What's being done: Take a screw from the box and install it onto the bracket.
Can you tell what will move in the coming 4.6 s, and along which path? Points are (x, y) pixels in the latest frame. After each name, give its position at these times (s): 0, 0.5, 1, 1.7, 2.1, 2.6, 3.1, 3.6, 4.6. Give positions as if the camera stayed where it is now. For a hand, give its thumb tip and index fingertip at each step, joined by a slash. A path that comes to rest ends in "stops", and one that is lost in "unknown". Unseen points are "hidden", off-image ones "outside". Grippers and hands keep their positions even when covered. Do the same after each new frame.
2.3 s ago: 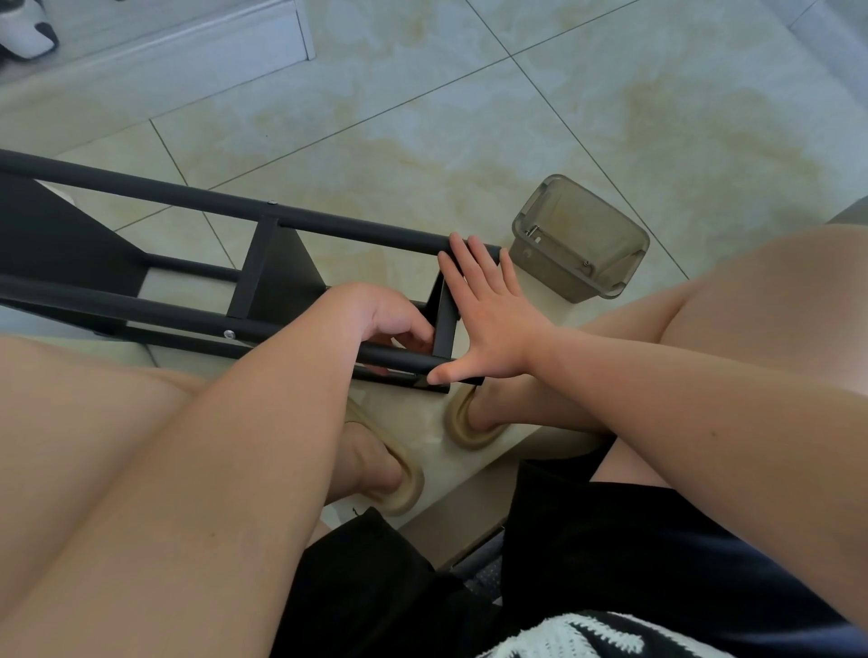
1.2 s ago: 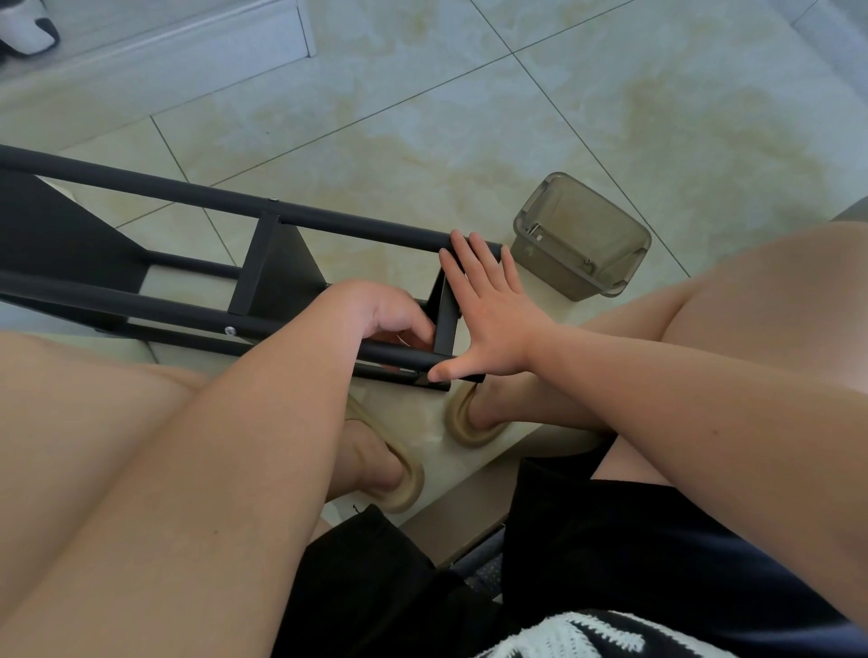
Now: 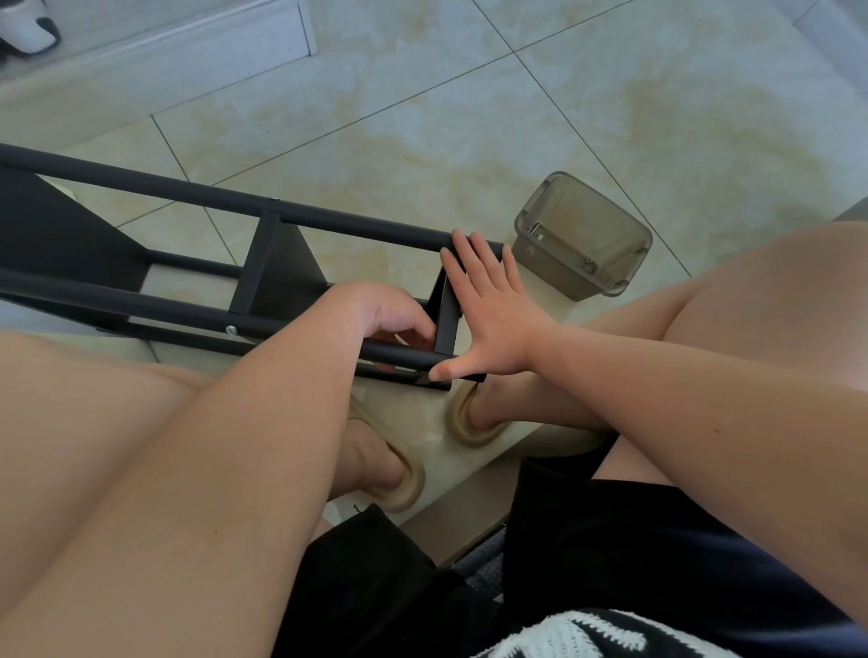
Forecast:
black metal shelf rack: (262, 273) (261, 273) (261, 273) (261, 273) (261, 273) (261, 273) (261, 272) (262, 272) (277, 168)
left hand: (436, 348)/(438, 354) (425, 350)/(438, 353) (437, 350)/(437, 358) (426, 349)/(442, 351) (431, 351)/(433, 356) (426, 348)/(440, 351) (429, 353)/(432, 357) (426, 353)/(442, 352) (292, 179)/(242, 125)
right hand: (426, 372)/(447, 247) (425, 372)/(446, 248) (425, 372)/(446, 247) (424, 373)/(447, 247) (424, 373)/(445, 248) (426, 372)/(446, 248) (425, 372)/(446, 248) (426, 372)/(447, 247) (440, 111)/(431, 73)

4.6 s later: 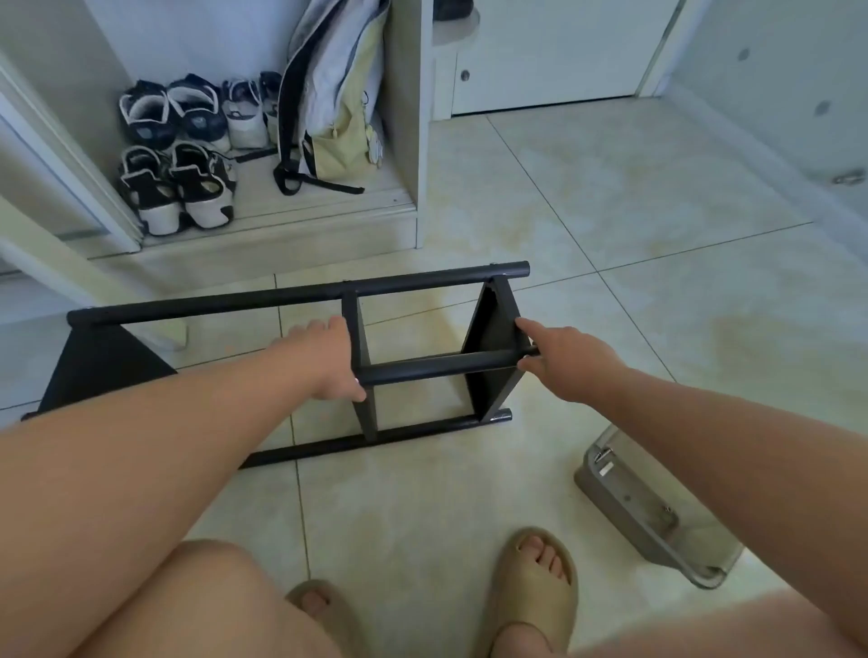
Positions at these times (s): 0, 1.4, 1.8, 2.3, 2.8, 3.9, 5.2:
black metal shelf rack: (357, 361) (376, 380) (378, 377) (374, 362) (374, 362) (374, 366) (372, 358)
left hand: (365, 394)/(337, 334) (317, 316)/(330, 302) (394, 306)/(401, 279) (586, 440)/(579, 421) (599, 442)/(593, 446) (503, 366)/(496, 369) (521, 377)/(515, 399)
right hand: (524, 353)/(520, 315) (440, 299)/(455, 267) (501, 321)/(510, 287) (658, 446)/(650, 438) (615, 471)/(600, 456) (540, 407)/(535, 401) (527, 406)/(533, 406)

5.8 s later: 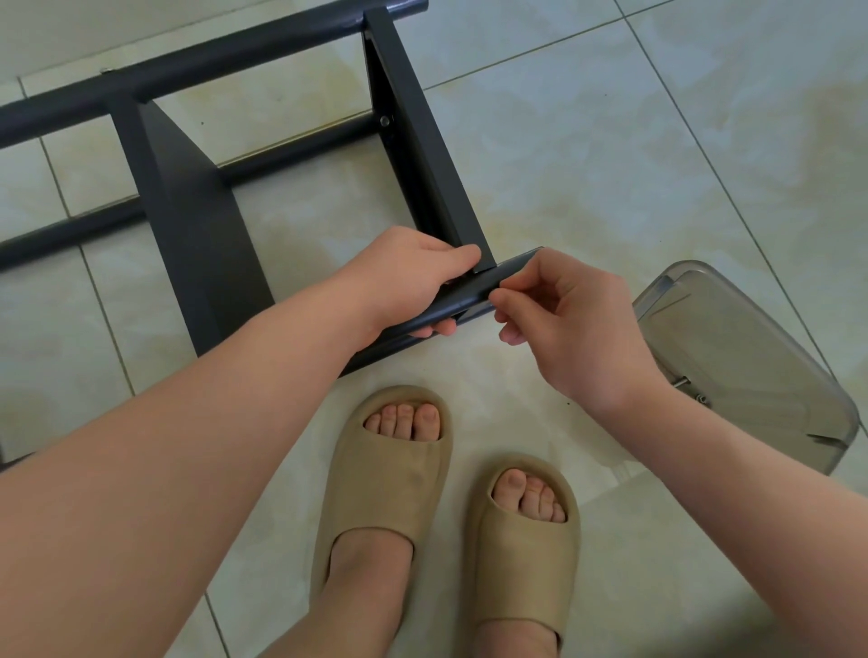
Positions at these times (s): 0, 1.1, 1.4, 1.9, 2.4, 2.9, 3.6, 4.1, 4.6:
right hand: (503, 295)/(509, 306) (500, 302)/(508, 309) (501, 282)/(509, 314) (490, 283)/(503, 311) (504, 291)/(488, 321) (500, 289)/(501, 318) (498, 288)/(500, 325) (503, 286)/(500, 337) (505, 281)/(497, 332)

